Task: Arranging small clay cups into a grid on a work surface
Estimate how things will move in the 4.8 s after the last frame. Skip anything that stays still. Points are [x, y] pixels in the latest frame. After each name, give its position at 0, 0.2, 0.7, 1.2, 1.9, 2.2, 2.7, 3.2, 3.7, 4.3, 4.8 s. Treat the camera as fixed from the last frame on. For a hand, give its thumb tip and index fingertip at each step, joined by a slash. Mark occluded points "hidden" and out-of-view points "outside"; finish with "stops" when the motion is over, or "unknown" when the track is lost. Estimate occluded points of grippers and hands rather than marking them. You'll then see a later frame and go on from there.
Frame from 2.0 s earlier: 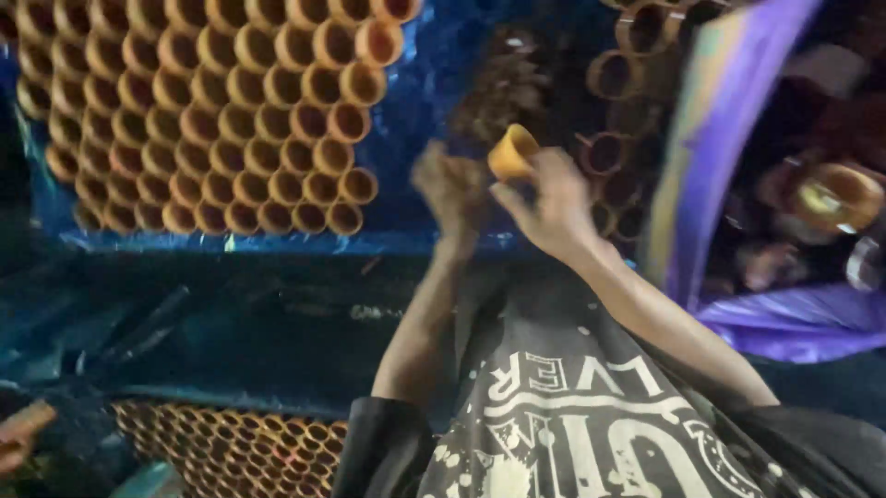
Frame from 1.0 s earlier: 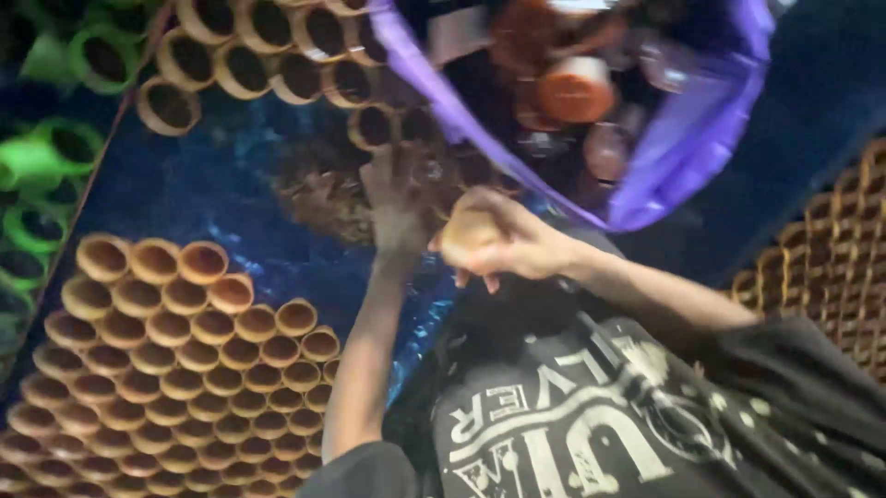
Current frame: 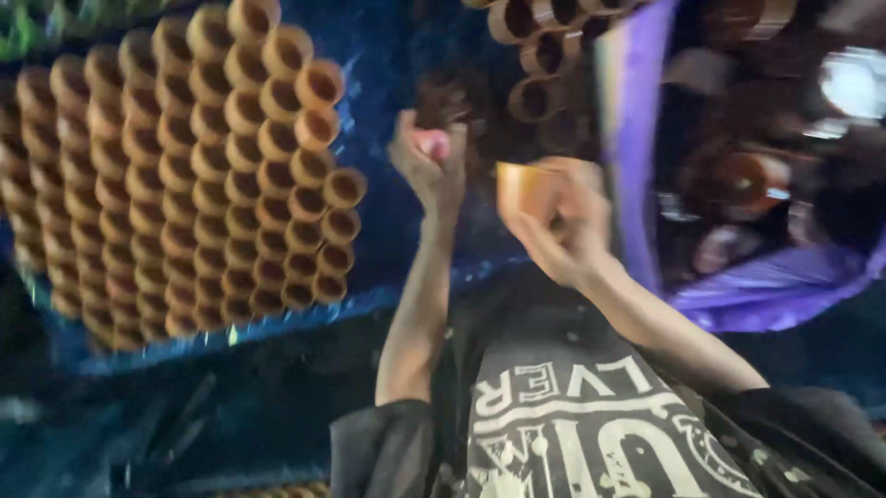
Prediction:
cardboard box with purple liner: [761, 159] [761, 159] [761, 159] [746, 152] [692, 158] [766, 136] outside [859, 105] stops
pink cup: [431, 144] [346, 145] [347, 157] stops
orange cup: [529, 191] [398, 131] [360, 116] stops
orange cup: hidden hidden hidden hidden hidden hidden hidden [517, 204] outside [371, 285] [345, 282]
orange cup: hidden hidden hidden hidden hidden hidden hidden [563, 153] outside [541, 157] [370, 236]
left hand: [458, 126]/[416, 108] [355, 139]/[319, 126] [470, 143]/[413, 100] [658, 193]/[628, 137] [640, 172]/[643, 156] [683, 147]/[679, 129] [622, 166]/[581, 143] [531, 217]/[511, 192] outside [380, 259]/[344, 267] [373, 270]/[336, 279]
right hand: [524, 221]/[548, 183] [390, 161]/[391, 143] [465, 142]/[469, 117] outside outside outside outside [568, 155]/[577, 141] outside [519, 195]/[516, 175] [513, 195]/[540, 206]

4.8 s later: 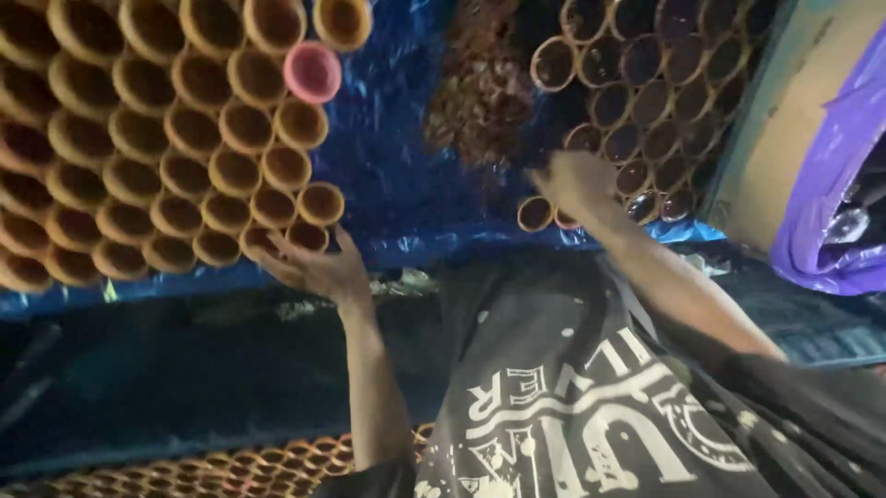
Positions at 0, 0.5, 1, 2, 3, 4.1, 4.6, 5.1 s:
orange cup: [307, 235] [306, 203] [306, 203] hidden hidden hidden hidden hidden
orange cup: hidden [761, 206] outside hidden hidden hidden hidden hidden
orange cup: [554, 64] [554, 64] [554, 64] [615, 28] outside [369, 127] stops
orange cup: hidden hidden hidden [602, 140] outside [391, 85] stops
orange cup: hidden hidden hidden hidden hidden [735, 103] outside [731, 51]
left hand: [333, 220]/[286, 224] [382, 231]/[331, 225] [344, 219]/[292, 221] [622, 78]/[637, 28] outside [564, 39]/outside [633, 28]/[627, 25] [607, 201]/[590, 157]
right hand: [520, 172]/[542, 189] [783, 219]/[785, 185] outside/[883, 143] [607, 162]/[612, 150] outside [735, 104]/[729, 93] outside [688, 81]/[679, 74]

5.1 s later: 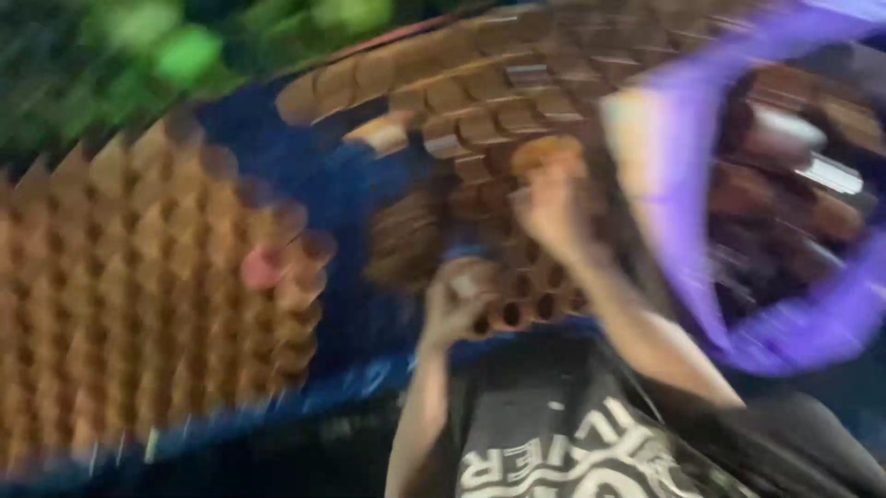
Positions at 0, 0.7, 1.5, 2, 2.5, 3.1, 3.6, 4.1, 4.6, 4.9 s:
orange cup: [468, 281] [398, 316] [876, 145] [260, 145] [222, 139] hidden hidden hidden hidden hidden
orange cup: hidden [392, 110] [781, 293] [471, 203] [229, 95] hidden hidden hidden hidden hidden
orange cup: hidden hidden [360, 122] [360, 122] [354, 118] [551, 223] outside [681, 288] [300, 126] [289, 142]
orange cup: [330, 76] [330, 76] [330, 76] [330, 76] [330, 76] [325, 68] [699, 197] [652, 186] [284, 169] [271, 176]
left hand: [491, 296]/[471, 262] [418, 336]/[422, 299] [876, 177]/[876, 113] [280, 144]/[220, 127] [298, 156]/[249, 122] [340, 86]/[319, 76] [716, 230]/[713, 172] [670, 204]/[640, 161] [308, 177]/[255, 165] [381, 159]/[348, 121]
right hand: [523, 190]/[519, 185] [394, 136]/[384, 126] [734, 293]/[750, 281] [476, 229]/[486, 221] [325, 124]/[321, 109] [552, 228]/[551, 209] outside [686, 311]/[717, 260] [319, 163]/[302, 139] [406, 75]/[418, 82]

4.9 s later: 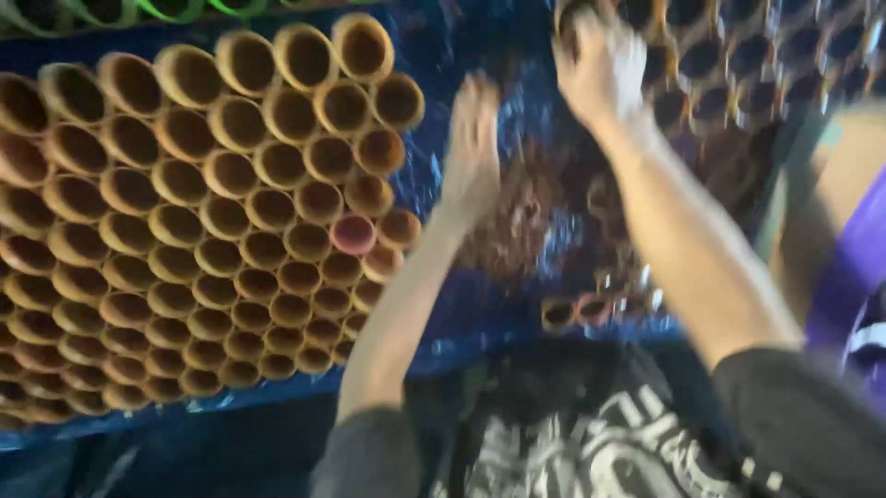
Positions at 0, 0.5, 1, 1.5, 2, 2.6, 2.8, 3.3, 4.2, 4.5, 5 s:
orange cup: [581, 19] [847, 242] outside outside [432, 155] [449, 160] hidden hidden hidden hidden hidden
orange cup: hidden [644, 115] outside [822, 259] [412, 206] [434, 201] hidden hidden hidden hidden hidden
orange cup: hidden hidden hidden hidden hidden [701, 250] [792, 293] outside [480, 125] hidden hidden
orange cup: hidden hidden hidden hidden hidden [597, 87] [577, 108] outside [424, 74] hidden hidden
orange cup: hidden hidden hidden hidden hidden hidden hidden hidden hidden [643, 169] [637, 253]
left hand: [517, 145]/[483, 92] [628, 142]/[638, 129] outside [824, 267]/[810, 220] [463, 226]/[427, 203] [574, 132]/[576, 101] [583, 127]/[580, 104] outside [435, 79]/[392, 35] [498, 111]/[484, 71] [564, 171]/[571, 164]
right hand: [556, 40]/[571, 52] [805, 242]/[795, 218] outside outside [452, 187]/[438, 170] [713, 255]/[707, 252] [780, 304]/[777, 305] outside [481, 166]/[483, 146] [609, 154]/[622, 164] [636, 260]/[624, 244]

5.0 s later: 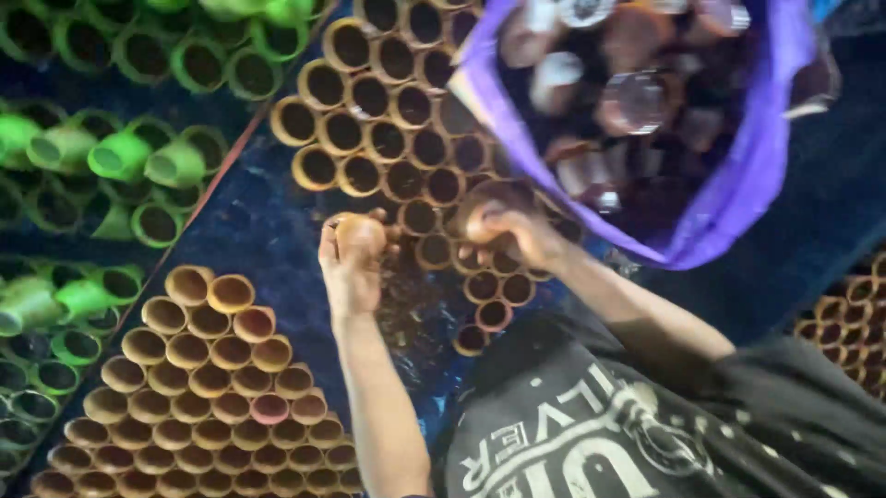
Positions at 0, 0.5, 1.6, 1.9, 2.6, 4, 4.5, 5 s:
orange cup: [485, 221] [550, 204] hidden hidden hidden hidden hidden hidden
orange cup: [359, 238] [409, 271] hidden hidden hidden hidden hidden hidden
orange cup: [471, 339] hidden [513, 265] [608, 201] [627, 154] hidden hidden hidden
orange cup: hidden hidden hidden hidden hidden [515, 166] [793, 24] [392, 246]
orange cup: hidden hidden hidden hidden hidden [653, 176] outside [475, 230]
left hand: [358, 218]/[362, 208] [425, 301]/[400, 220] [498, 187]/[503, 178] [550, 195]/[506, 180] [583, 177]/[572, 166] [506, 159]/[517, 162] [815, 35]/outside [400, 228]/[366, 239]
right hand: [484, 229]/[473, 221] [568, 228]/[525, 176] [524, 270]/[527, 266] [638, 210]/[616, 181] [641, 195]/[653, 147] [650, 194]/[626, 155] outside/[885, 16] [475, 245]/[475, 238]

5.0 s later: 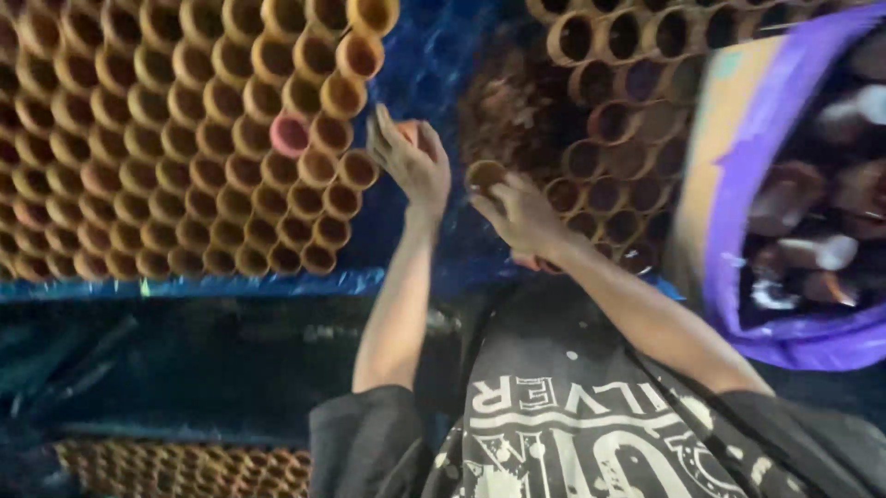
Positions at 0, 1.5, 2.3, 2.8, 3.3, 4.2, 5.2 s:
orange cup: hidden outside [425, 63] hidden hidden hidden hidden
orange cup: hidden outside outside [420, 67] [420, 67] [420, 67] hidden
orange cup: hidden hidden hidden [673, 140] outside [823, 245] outside
orange cup: hidden hidden hidden hidden [615, 104] [768, 191] [442, 42]
left hand: [428, 128]/[392, 108] outside [450, 87]/[403, 45] [578, 76]/[592, 22] [638, 85]/[638, 73] [781, 176]/[775, 134] [528, 129]/[490, 73]
right hand: [474, 188]/[480, 188] outside [461, 16]/outside [675, 157]/[678, 141] outside [842, 277]/[856, 259] [613, 18]/[624, 32]

